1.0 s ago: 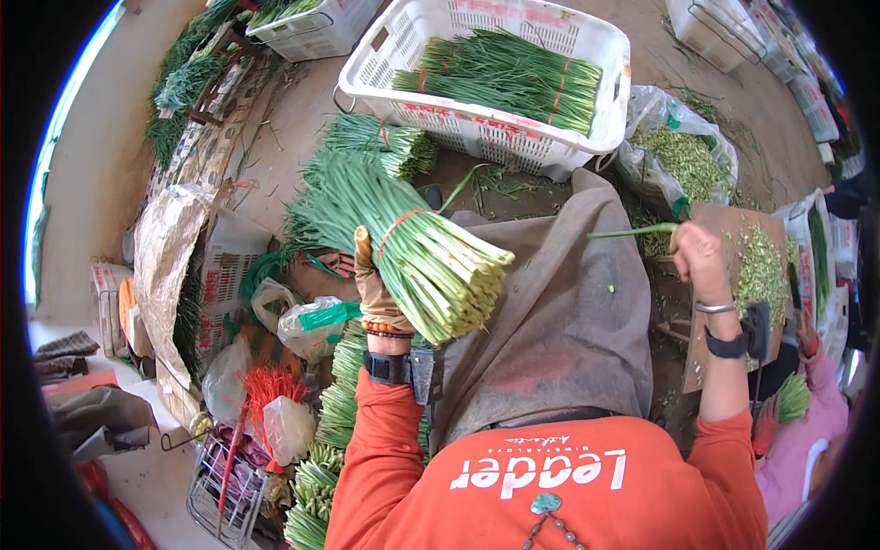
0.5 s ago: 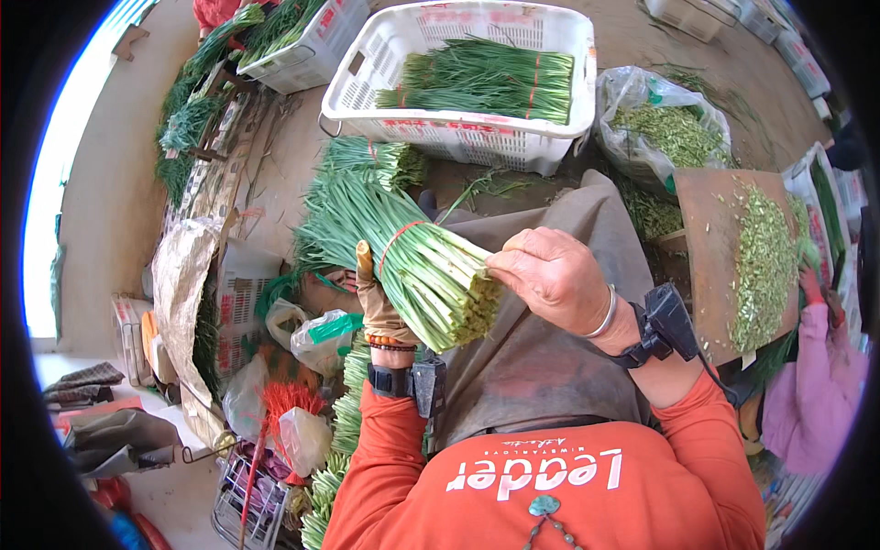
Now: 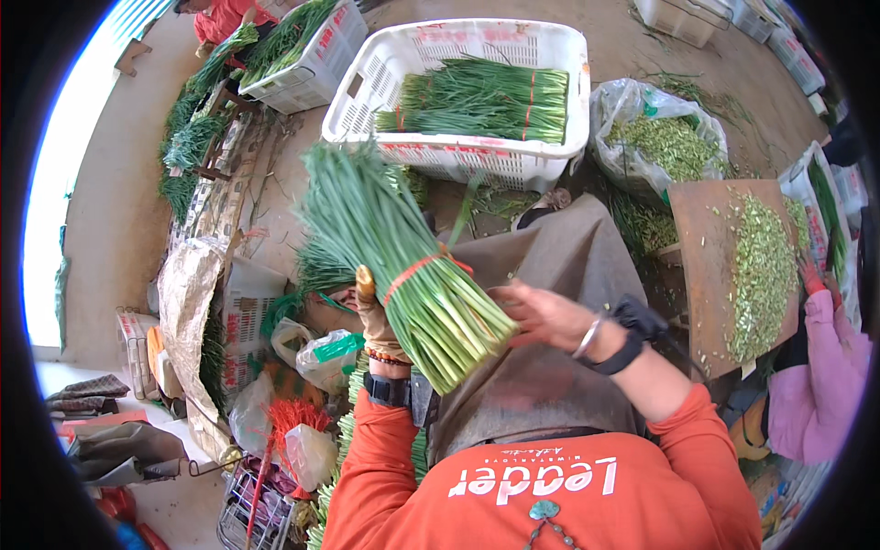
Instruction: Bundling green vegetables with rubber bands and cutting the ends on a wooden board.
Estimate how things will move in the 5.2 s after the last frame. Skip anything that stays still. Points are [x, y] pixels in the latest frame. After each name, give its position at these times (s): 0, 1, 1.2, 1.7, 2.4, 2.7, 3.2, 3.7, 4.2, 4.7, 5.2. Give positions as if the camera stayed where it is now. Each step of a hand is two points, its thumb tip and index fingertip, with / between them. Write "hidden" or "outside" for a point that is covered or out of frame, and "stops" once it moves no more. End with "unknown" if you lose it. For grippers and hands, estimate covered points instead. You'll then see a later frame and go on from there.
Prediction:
banded bundle of green chives: [399, 254] [403, 283] [411, 284] [429, 286] [435, 263] [432, 262] [442, 273] [438, 266] [446, 266] [451, 269] [458, 263]
left hand: [359, 273]/[427, 243] [391, 350]/[390, 319] [403, 350]/[396, 304] [397, 310]/[402, 297] [409, 312]/[416, 295] [406, 305]/[413, 292] [411, 306]/[412, 290] [418, 307]/[417, 287] [427, 307]/[420, 287] [429, 310]/[417, 288] [431, 300]/[427, 282]
right hand: [510, 284]/[490, 292] [412, 339]/[422, 294] [413, 344]/[411, 311] [497, 281]/[491, 277] [470, 264]/[462, 275] [528, 271]/[539, 300] [507, 228]/[495, 205] [486, 227]/[484, 241] [567, 232]/[559, 239] unknown

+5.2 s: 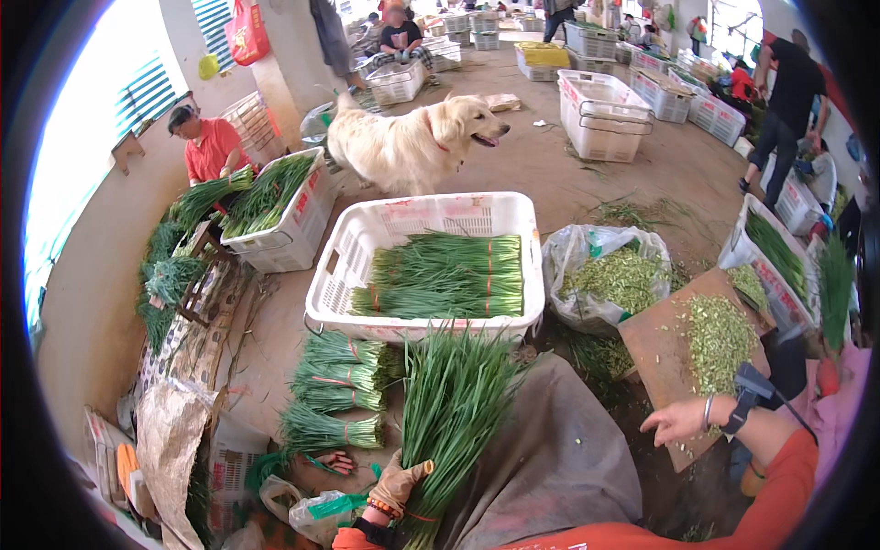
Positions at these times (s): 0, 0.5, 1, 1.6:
banded bundle of green chives: [447, 429] [447, 431] [438, 433] [429, 435]
left hand: [429, 462]/[420, 447] [428, 454]/[418, 445] [414, 463]/[409, 452] [407, 469]/[405, 461]
right hand: [654, 440]/[641, 429] [653, 444]/[641, 439] [524, 459]/[511, 451] [518, 387]/[513, 381]

